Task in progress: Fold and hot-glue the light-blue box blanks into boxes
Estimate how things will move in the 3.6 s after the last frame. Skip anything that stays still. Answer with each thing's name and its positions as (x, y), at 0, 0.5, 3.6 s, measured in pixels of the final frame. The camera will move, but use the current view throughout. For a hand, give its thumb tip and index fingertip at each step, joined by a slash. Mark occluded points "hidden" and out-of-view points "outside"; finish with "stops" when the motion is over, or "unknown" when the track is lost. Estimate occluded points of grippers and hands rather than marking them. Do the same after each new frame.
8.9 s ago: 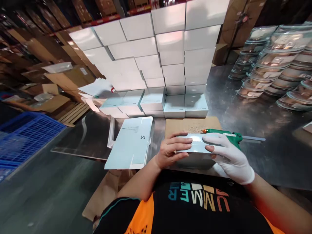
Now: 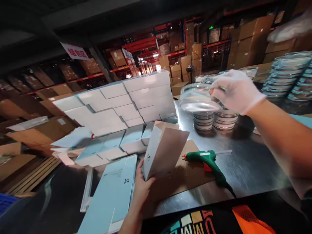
light-blue cardboard box: (164, 151) (179, 166) (181, 174)
round lidded glass container: (200, 99) (177, 158) hidden
left hand: (155, 173)/(143, 159) (179, 194)/(167, 173) (168, 170)/(162, 163)
right hand: (209, 89)/(213, 93) (196, 159)/(194, 139) (184, 156)/(182, 144)

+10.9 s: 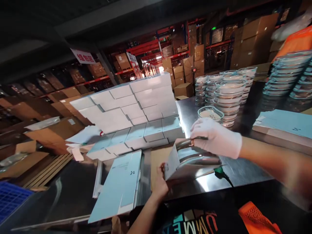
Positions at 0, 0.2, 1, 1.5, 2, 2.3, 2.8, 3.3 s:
green hot glue gun: (218, 171) (218, 171) (218, 171) (203, 148) (189, 164) (190, 157) (208, 148) (196, 152)
light-blue cardboard box: (176, 155) (183, 161) (177, 169) (170, 161) (173, 164) (173, 161) (175, 165) (175, 164)
round lidded glass container: (195, 155) (183, 150) hidden hidden hidden hidden hidden hidden
right hand: (192, 135)/(194, 140) (198, 145)/(193, 139) (186, 152)/(188, 139) (210, 158)/(209, 152) (189, 171)/(190, 171) (190, 159)/(196, 161) (200, 155)/(202, 159) unknown

